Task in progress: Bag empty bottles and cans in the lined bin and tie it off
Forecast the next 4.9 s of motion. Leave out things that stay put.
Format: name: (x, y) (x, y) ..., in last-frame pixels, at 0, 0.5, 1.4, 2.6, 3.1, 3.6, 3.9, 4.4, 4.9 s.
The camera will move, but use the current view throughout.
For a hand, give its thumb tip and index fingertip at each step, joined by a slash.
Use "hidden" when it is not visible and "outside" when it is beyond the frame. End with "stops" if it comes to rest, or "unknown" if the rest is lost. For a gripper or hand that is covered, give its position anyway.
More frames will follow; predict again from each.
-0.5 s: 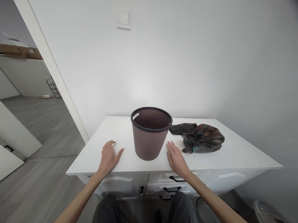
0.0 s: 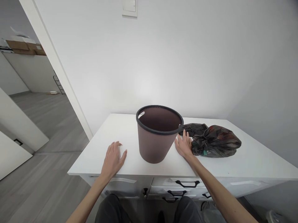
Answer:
black plastic bin liner: (194, 129) (194, 131) (185, 134) (187, 207) outside outside outside (167, 222) (153, 197)
left hand: (126, 151)/(122, 145) (126, 151)/(123, 147) (126, 152)/(124, 147) outside outside/(172, 220) (147, 217)/(153, 205) (133, 200)/(146, 187) outside outside/(144, 196)
right hand: (176, 139)/(177, 134) (177, 136)/(179, 133) (172, 151)/(173, 144) outside outside/(192, 196) outside/(189, 212) outside/(181, 208) outside/(187, 205) outside/(183, 213)

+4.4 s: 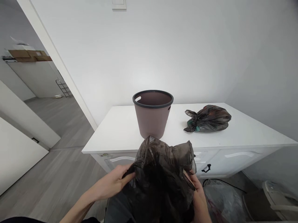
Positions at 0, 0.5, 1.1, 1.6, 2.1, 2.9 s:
black plastic bin liner: (161, 177) (149, 161) (160, 179) (154, 178) (146, 178) (140, 174)
left hand: (139, 175)/(146, 173) (130, 159)/(135, 144) (146, 148)/(140, 160) (125, 132)/(116, 146) (120, 132)/(110, 135) (139, 147)/(134, 140)
right hand: (181, 173)/(177, 164) (174, 174)/(171, 166) (182, 176)/(180, 179) (187, 185)/(190, 191) (184, 187)/(188, 194) (164, 203)/(162, 185)

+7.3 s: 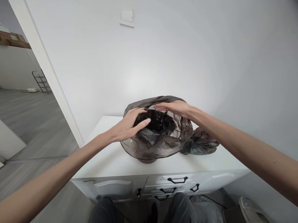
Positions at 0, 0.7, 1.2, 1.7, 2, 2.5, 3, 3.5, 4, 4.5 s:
brown plastic waste bin: (150, 141) (150, 141) (150, 141) (150, 141) (152, 136) (159, 131) (180, 119) (184, 120) stops
black plastic bin liner: (155, 127) (154, 130) (152, 131) (151, 132) (151, 133) (159, 127) (180, 116) (185, 117) stops
left hand: (149, 122)/(149, 114) (139, 144)/(137, 117) (134, 123)/(135, 119) (135, 135)/(131, 135) (141, 149)/(129, 129) (126, 153)/(122, 142) (125, 153)/(123, 144) stops
right hand: (154, 107)/(153, 109) (171, 139)/(164, 124) (172, 149)/(165, 130) (166, 130)/(160, 135) (172, 138)/(173, 123) (167, 125)/(166, 123) (184, 113)/(185, 113) (189, 126)/(190, 116) (186, 174)/(181, 162) (173, 175)/(167, 172)

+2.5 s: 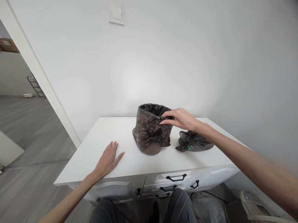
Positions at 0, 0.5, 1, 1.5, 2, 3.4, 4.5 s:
brown plastic waste bin: (152, 130) (176, 117) (180, 117) stops
filled translucent black trash bag: (197, 141) (197, 141) (197, 141) (197, 141) (197, 141) (162, 138) (146, 134)
black plastic bin liner: (152, 126) (176, 114) (181, 114) stops
right hand: (160, 123)/(160, 121) (180, 111)/(180, 110) (185, 124)/(185, 113) (182, 172)/(177, 161) (169, 174)/(163, 171) (155, 152)/(156, 153) (154, 144)/(153, 147)

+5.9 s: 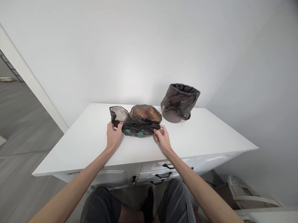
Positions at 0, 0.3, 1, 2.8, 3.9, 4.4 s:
filled translucent black trash bag: (141, 121) (140, 123) (146, 131) (144, 134) (152, 134) (161, 129)
orange soda can: hidden hidden hidden (101, 109) (96, 120) (96, 120)
left hand: (120, 122)/(119, 123) (116, 122)/(117, 127) (113, 136)/(109, 131) (109, 119)/(95, 100) (137, 132)/(137, 124) (152, 135)/(160, 128)
right hand: (155, 129)/(157, 128) (157, 128)/(158, 133) (162, 145)/(162, 143) (152, 147)/(152, 135) (161, 139)/(159, 139) (174, 132)/(169, 133)

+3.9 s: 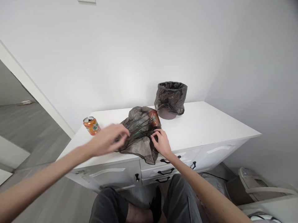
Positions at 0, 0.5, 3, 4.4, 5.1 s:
filled translucent black trash bag: (140, 132) (144, 126) (140, 128) (142, 128) (139, 131)
clear plastic bottle with teal cap: hidden hidden hidden (112, 136) (70, 141)
left hand: (123, 131)/(124, 125) (143, 133)/(151, 126) (125, 141)/(127, 137) (92, 117)/(90, 120) (59, 125)/(50, 130)
right hand: (152, 136)/(151, 137) (163, 128)/(160, 130) (166, 129)/(166, 130) stops

